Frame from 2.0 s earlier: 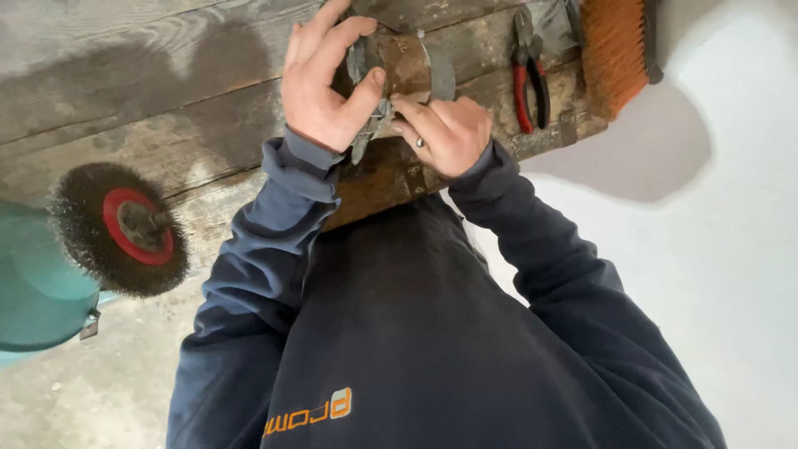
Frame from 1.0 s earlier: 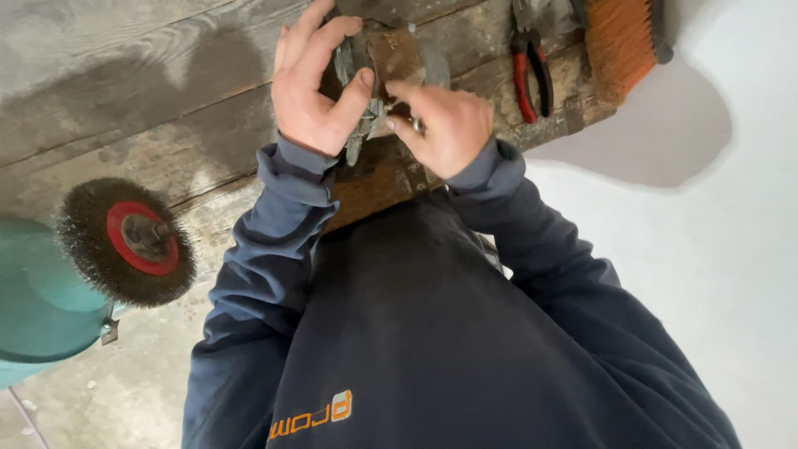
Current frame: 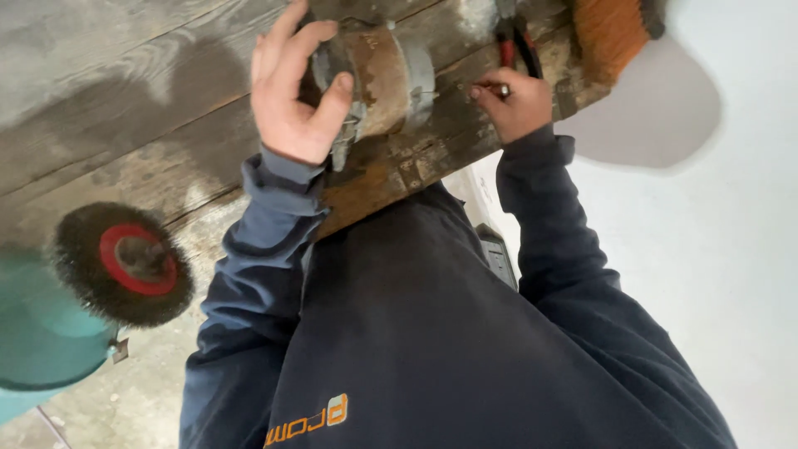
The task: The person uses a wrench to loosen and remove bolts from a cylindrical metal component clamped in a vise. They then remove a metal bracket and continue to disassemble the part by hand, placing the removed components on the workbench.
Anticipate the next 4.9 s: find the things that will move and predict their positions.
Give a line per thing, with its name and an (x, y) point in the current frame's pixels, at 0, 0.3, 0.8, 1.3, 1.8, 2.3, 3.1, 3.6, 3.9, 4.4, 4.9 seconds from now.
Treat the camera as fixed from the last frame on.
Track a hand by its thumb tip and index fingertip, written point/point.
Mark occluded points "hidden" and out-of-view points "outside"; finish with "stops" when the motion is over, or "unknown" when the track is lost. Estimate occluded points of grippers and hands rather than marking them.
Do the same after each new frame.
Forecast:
rusty cylindrical electric motor with bracket: (372, 80) (377, 83) (370, 76) (373, 108) (354, 112) (366, 110) (361, 109) (360, 131) (349, 136) (344, 123) (333, 101)
small silver combination wrench: (503, 90) (490, 97) (494, 107) (476, 96) (457, 84) (454, 68) (448, 86) (445, 107) (436, 108) (431, 102) (448, 85)
left hand: (342, 82)/(324, 32) (342, 81)/(324, 33) (301, 90)/(273, 23) (264, 92)/(282, 85) (257, 156)/(236, 58) (311, 169)/(288, 116) (317, 158)/(255, 77) (329, 197)/(272, 125) (268, 188)/(251, 130) (277, 166)/(242, 97) (280, 149)/(234, 79)
right hand: (471, 87)/(480, 81) (474, 95)/(477, 87) (465, 100)/(466, 99) (444, 83)/(430, 98) (430, 92)/(409, 81) (433, 61)/(416, 69) (434, 87)/(417, 89) (426, 105)/(418, 104) (417, 108)/(407, 115) (407, 107)/(394, 101) (427, 82)/(422, 77)

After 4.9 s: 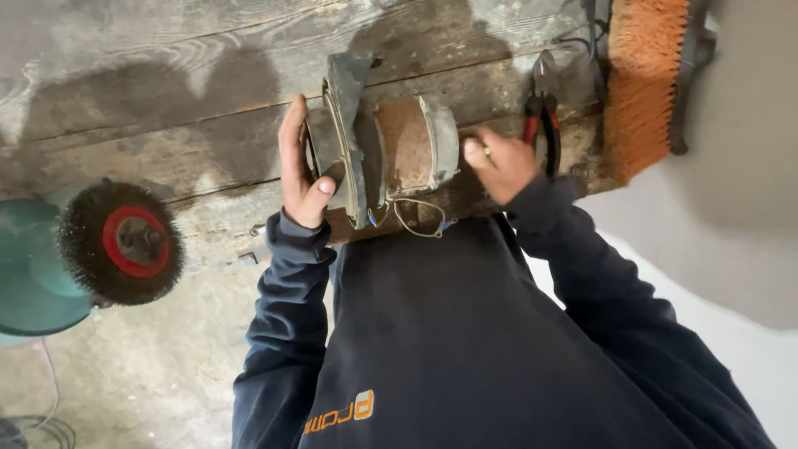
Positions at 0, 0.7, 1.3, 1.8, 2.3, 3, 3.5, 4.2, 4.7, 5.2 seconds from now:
rusty cylindrical electric motor with bracket: (387, 147) (412, 128) (407, 127) (406, 130) (426, 132) (417, 116) (407, 114) (418, 118) (414, 117) (428, 122)
small silver combination wrench: (486, 151) (460, 155) (434, 148) (429, 150) (449, 193) (461, 142) (431, 139) (450, 149) (441, 142) (426, 195)
left hand: (330, 182)/(297, 105) (391, 145)/(351, 80) (394, 136)/(372, 79) (393, 134)/(379, 80) (398, 118)/(381, 67) (393, 112)/(375, 55) (390, 123)/(374, 66) (394, 122)/(373, 68) (398, 126)/(379, 69) (403, 125)/(388, 68)
right hand: (469, 145)/(463, 137) (467, 134)/(447, 161) (437, 110)/(429, 148) (418, 111)/(421, 148) (429, 172)/(435, 187) (482, 113)/(456, 136) (437, 106)/(425, 136) (469, 122)/(447, 148) (445, 111)/(434, 141) (413, 216)/(423, 205)

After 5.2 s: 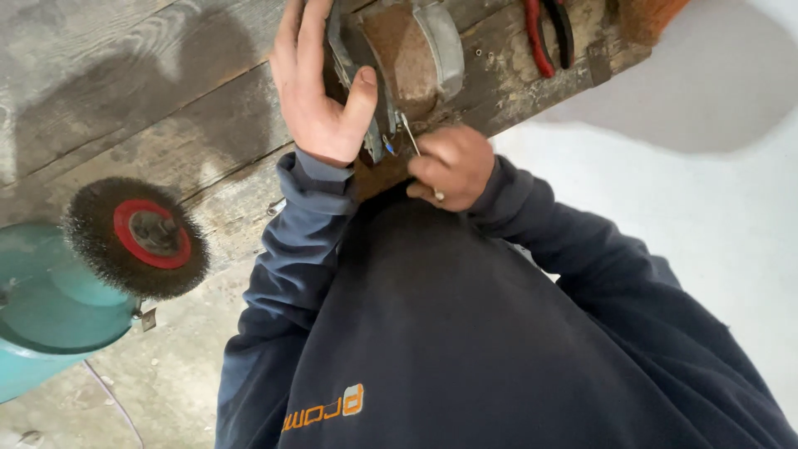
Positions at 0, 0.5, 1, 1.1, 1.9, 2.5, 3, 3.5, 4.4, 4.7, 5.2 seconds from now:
rusty cylindrical electric motor with bracket: (394, 60) (395, 62) (393, 55) (393, 56) (387, 61) (385, 55) (383, 61) (380, 63) stops
small silver combination wrench: (418, 150) (512, 105) (449, 137) (448, 134) (431, 149) (436, 143) (439, 137) (432, 136) stops
left hand: (366, 73)/(322, 5) (365, 71)/(316, 3) (367, 75)/(321, 4) (366, 77)/(322, 4) (362, 83)/(318, 3) (358, 85)/(314, 4) (355, 83)/(308, 6) (356, 86)/(307, 11) (353, 82)/(303, 14) stops
right hand: (408, 178)/(418, 163) (494, 82)/(482, 108) (415, 113)/(412, 95) (409, 117)/(407, 98) (423, 121)/(388, 120) (412, 116)/(387, 115) (408, 124)/(384, 119) (408, 122)/(377, 110) (412, 123)/(379, 102) (406, 127)/(375, 94) (407, 125)/(372, 95)

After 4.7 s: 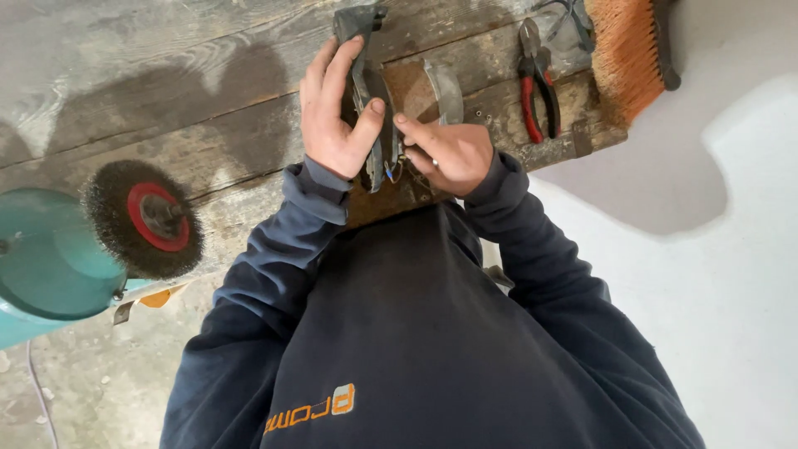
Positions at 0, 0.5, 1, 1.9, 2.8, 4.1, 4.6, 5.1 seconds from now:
small silver combination wrench: (435, 162) (434, 162) (426, 155) stops
right hand: (413, 154)/(399, 115) (415, 152)/(396, 115) (413, 152)/(399, 95) (413, 148)/(393, 88) (415, 151)/(396, 88) (413, 149)/(386, 85) (412, 150)/(392, 87) (411, 151)/(395, 86)

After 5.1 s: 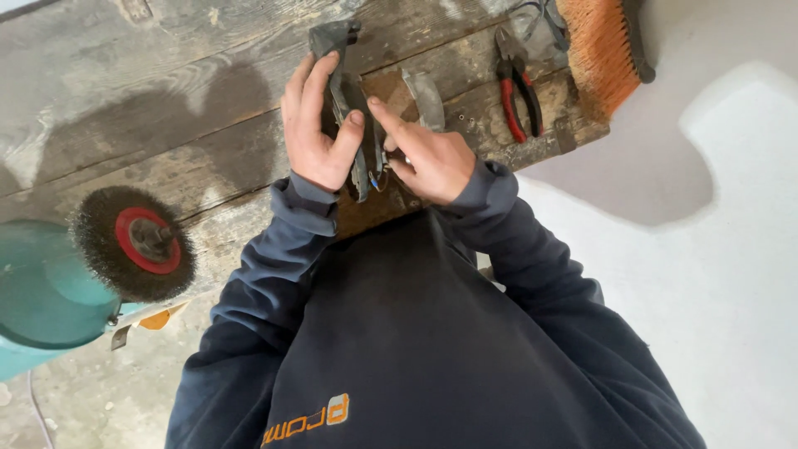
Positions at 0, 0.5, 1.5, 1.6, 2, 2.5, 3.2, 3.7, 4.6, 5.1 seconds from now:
rusty cylindrical electric motor with bracket: (380, 97) (381, 105) (382, 105) (383, 104) (383, 108) (385, 111) (396, 114) (402, 116) (389, 118) (398, 116)
small silver combination wrench: (408, 160) hidden hidden hidden hidden hidden (530, 194) (471, 236) (414, 126) (412, 184)
left hand: (356, 116)/(330, 59) (355, 114)/(329, 59) (358, 117)/(331, 61) (358, 117)/(331, 60) (360, 117)/(331, 60) (363, 118)/(334, 62) (364, 112)/(338, 57) (377, 111)/(349, 56) (378, 120)/(350, 64) (381, 121)/(355, 64)
right hand: (397, 160)/(374, 99) (397, 163)/(376, 119) (397, 164)/(378, 114) (398, 165)/(378, 114) (399, 162)/(386, 120) (403, 163)/(378, 142) (467, 195)/(472, 179) (486, 225)/(466, 242) (405, 86)/(411, 132) (402, 213)/(412, 201)

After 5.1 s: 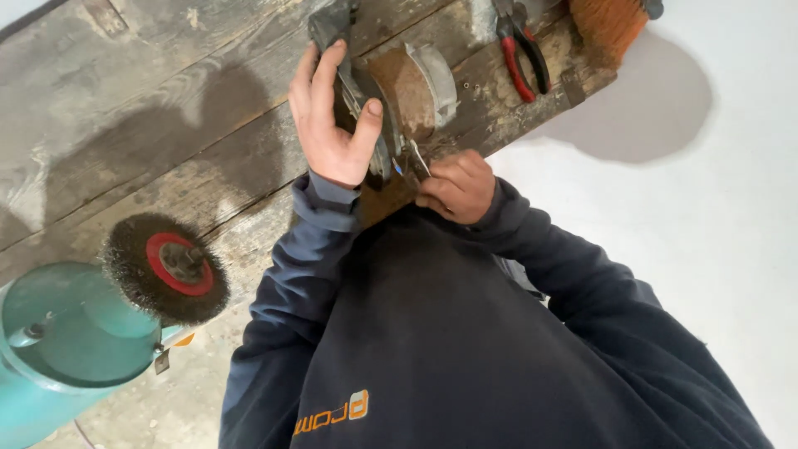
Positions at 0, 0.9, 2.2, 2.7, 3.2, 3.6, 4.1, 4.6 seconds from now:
rusty cylindrical electric motor with bracket: (393, 95) (381, 93) (381, 91) (390, 103) (377, 91) (375, 97) (379, 90) (381, 96)
small silver combination wrench: (421, 162) (414, 97) (414, 102) (418, 163) (419, 106) (412, 107) (425, 114) (438, 120)
right hand: (417, 194)/(424, 180) (402, 56)/(412, 98) (406, 55)/(415, 100) (412, 188)/(426, 179) (422, 55)/(424, 105) (400, 63)/(420, 117) (404, 126)/(416, 128) (468, 81)/(453, 119)

